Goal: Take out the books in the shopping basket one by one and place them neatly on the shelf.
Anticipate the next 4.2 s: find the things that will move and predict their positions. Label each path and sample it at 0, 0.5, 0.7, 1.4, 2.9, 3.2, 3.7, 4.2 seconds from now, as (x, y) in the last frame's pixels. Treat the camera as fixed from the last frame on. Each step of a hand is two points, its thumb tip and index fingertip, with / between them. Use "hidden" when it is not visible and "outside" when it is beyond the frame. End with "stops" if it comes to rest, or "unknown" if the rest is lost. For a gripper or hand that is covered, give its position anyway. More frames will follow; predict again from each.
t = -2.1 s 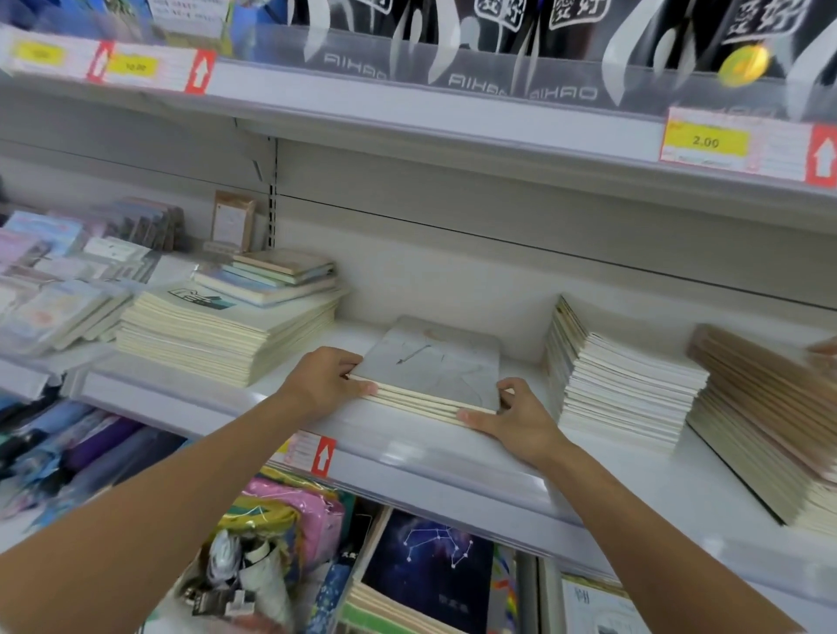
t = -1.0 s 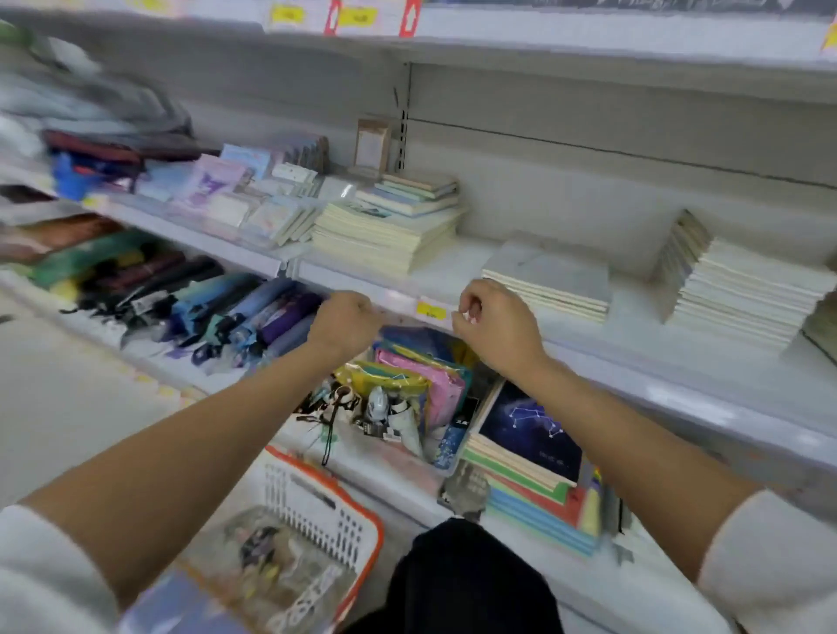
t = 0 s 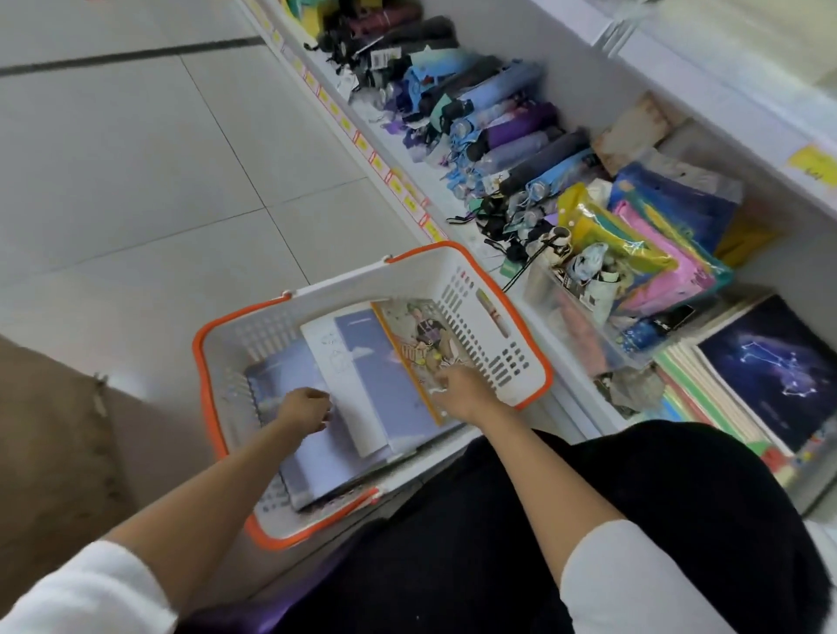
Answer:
illustrated notebook with orange spine: (425, 353) (429, 353) (429, 353) (400, 351) outside outside outside outside
lavender cloud notebook: (385, 376) (388, 372) (388, 373) (399, 412) hidden hidden hidden hidden
left hand: (325, 408)/(329, 406) (378, 385)/(377, 384) (377, 384)/(381, 385) (375, 350)/(382, 351) outside outside outside outside
right hand: (433, 394)/(431, 400) (433, 413)/(445, 386) (433, 411)/(442, 410) (433, 351)/(449, 342) outside outside outside outside

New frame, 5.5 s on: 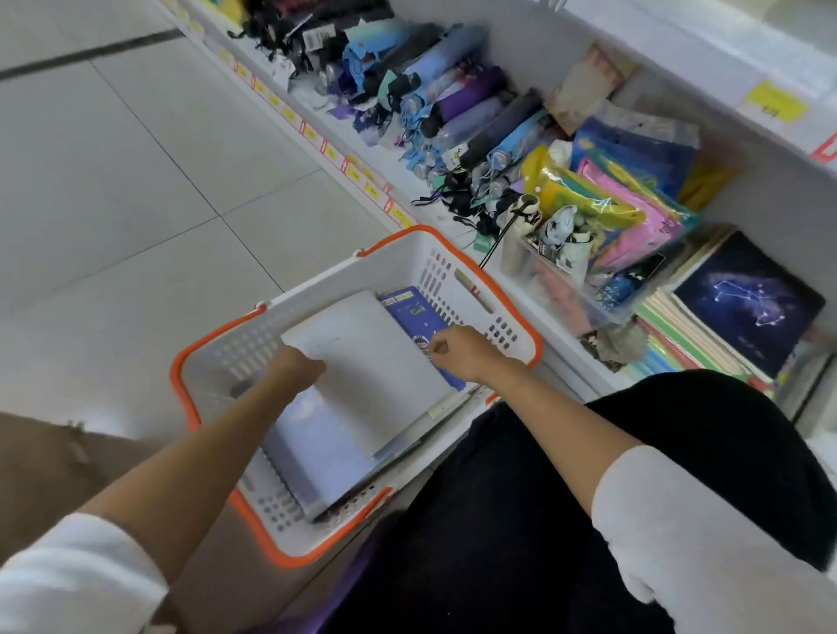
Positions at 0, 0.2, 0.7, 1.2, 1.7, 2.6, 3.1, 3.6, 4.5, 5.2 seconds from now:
white notebook with small doodle: (368, 370) (366, 369) (351, 386) (334, 397) (334, 416) (495, 351) (756, 293) outside hidden hidden
dark blue astronaut notebook: (421, 327) (421, 327) (421, 327) (417, 349) (364, 360) (480, 248) outside outside outside outside
left hand: (325, 367)/(306, 365) (337, 380)/(329, 388) (312, 407)/(313, 400) (286, 398)/(297, 394) (320, 360)/(325, 372) (459, 261)/(457, 240) (829, 123)/(811, 99) outside outside outside
right hand: (438, 355)/(436, 363) (439, 366)/(435, 369) (439, 377)/(446, 381) (428, 412)/(432, 393) (371, 428)/(384, 416) (560, 258)/(552, 268) outside outside outside outside

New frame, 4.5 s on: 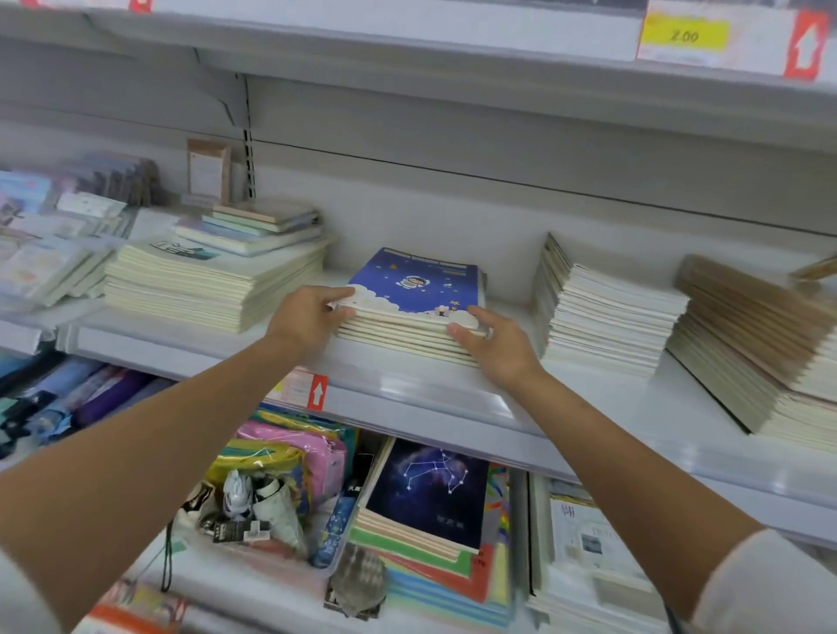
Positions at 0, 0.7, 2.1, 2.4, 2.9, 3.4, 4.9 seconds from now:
left hand: (353, 311)/(352, 293) (294, 334)/(284, 338) outside outside outside outside outside
right hand: (449, 326)/(467, 307) (398, 339)/(396, 323) outside outside outside outside (143, 580)/(150, 557)

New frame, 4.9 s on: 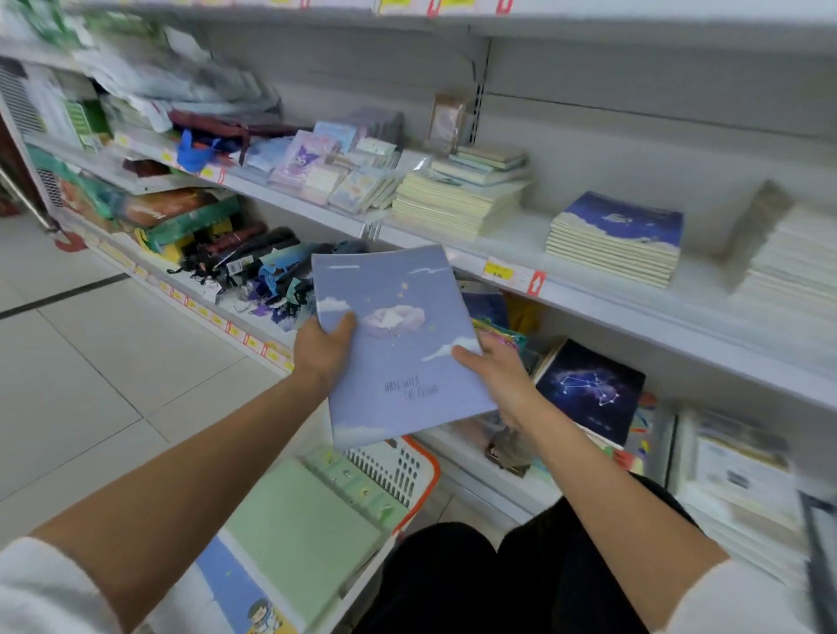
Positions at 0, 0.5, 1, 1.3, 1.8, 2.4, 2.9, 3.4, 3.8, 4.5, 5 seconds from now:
lavender notebook with clouds and pink motif: (400, 344) (596, 225) (626, 222) (622, 216) stops
plain pale green notebook: (303, 536) (303, 536) (303, 536) (303, 536) (303, 536) (303, 536) (303, 536) (303, 536) (281, 517) (284, 525) (258, 568)
blue and yellow astronaut notebook: (242, 595) (242, 595) (242, 595) (242, 595) (242, 595) (242, 595) (242, 595) (242, 595) (242, 595) (227, 576) (298, 506)
left hand: (349, 314)/(348, 321) (556, 253)/(543, 217) (582, 241)/(563, 223) (581, 229)/(562, 211) (587, 220)/(567, 207) (555, 222)/(550, 216) (369, 335)/(355, 340) (241, 507)/(234, 517) (220, 610)/(203, 627) (202, 607)/(183, 628) (222, 596)/(219, 602)
right hand: (452, 353)/(448, 348) (636, 248)/(644, 246) (642, 252)/(672, 242) (638, 251)/(657, 235) (649, 239)/(664, 228) (627, 233)/(661, 206) (414, 342)/(427, 336) (323, 486)/(340, 455) (333, 522)/(348, 494) (342, 536)/(339, 523) (333, 559)/(324, 540)

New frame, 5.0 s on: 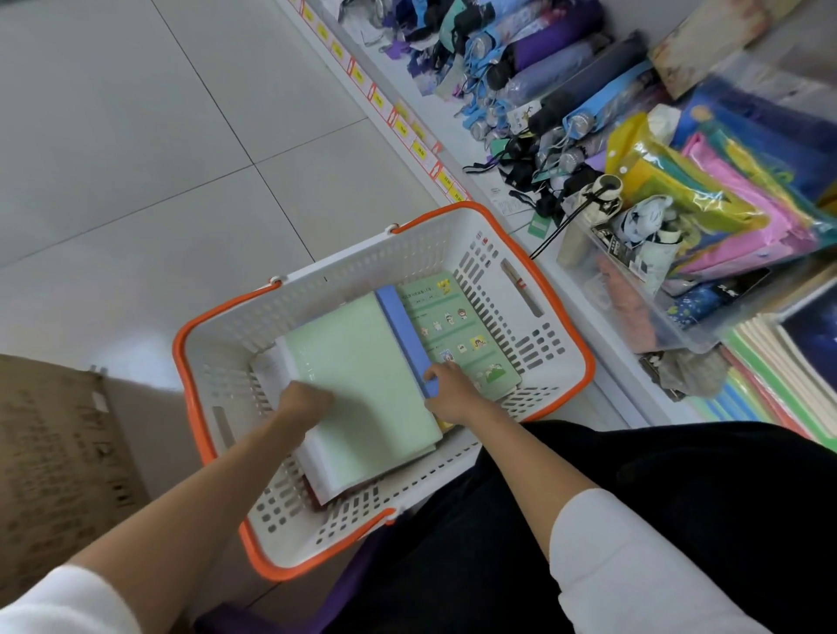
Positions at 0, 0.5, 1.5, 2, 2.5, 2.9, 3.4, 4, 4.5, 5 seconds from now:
plain pale green notebook: (360, 392) (392, 388) (776, 237) hidden hidden outside outside outside outside outside
blue and yellow astronaut notebook: (411, 346) (361, 307) hidden hidden hidden hidden hidden hidden hidden hidden
left hand: (321, 392)/(318, 393) (356, 379)/(342, 388) (660, 183)/(594, 201) outside outside outside outside outside outside (626, 180)/(625, 185)
right hand: (433, 403)/(426, 378) (426, 386)/(424, 377) outside unknown

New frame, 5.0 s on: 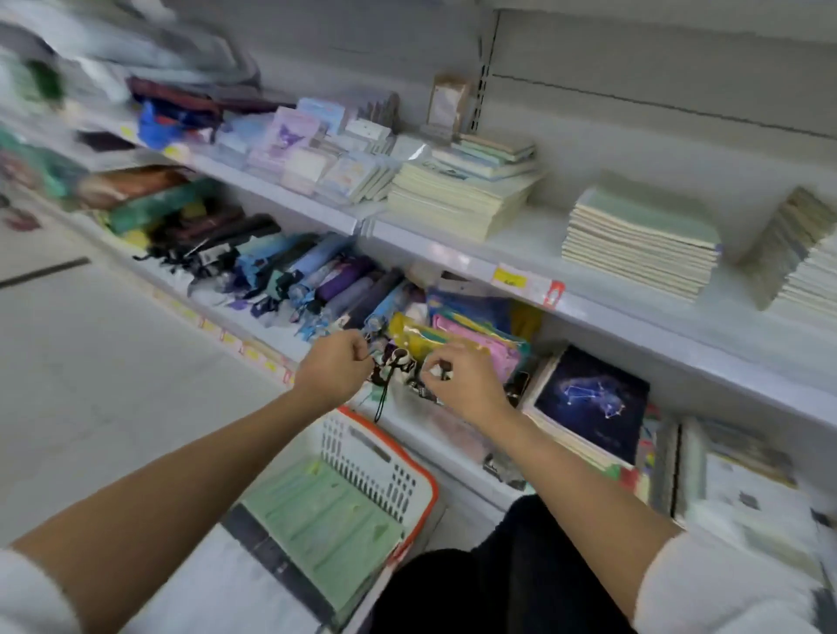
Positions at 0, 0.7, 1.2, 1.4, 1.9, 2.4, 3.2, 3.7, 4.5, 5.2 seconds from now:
white notebook with birds and Chinese writing: (222, 595) (222, 595) outside (221, 602) (201, 615) outside (424, 460) (635, 308) hidden hidden
green notebook with cartoon icons: (323, 526) (323, 526) (323, 526) (325, 528) (326, 523) (229, 616) (386, 367) (640, 235) (635, 208) (638, 201)
left hand: (363, 363)/(355, 367) outside outside outside outside/(149, 632) (185, 576)/(184, 600) (329, 367)/(341, 357) (595, 277)/(595, 259) (591, 215)/(578, 200) (595, 208)/(585, 188)
right hand: (425, 378)/(426, 384) (313, 544)/(313, 530) (324, 566)/(325, 540) (323, 581)/(327, 543) (319, 593)/(317, 552) outside (453, 381)/(444, 386) (733, 273)/(720, 266) (674, 239)/(693, 234) (675, 227)/(691, 224)

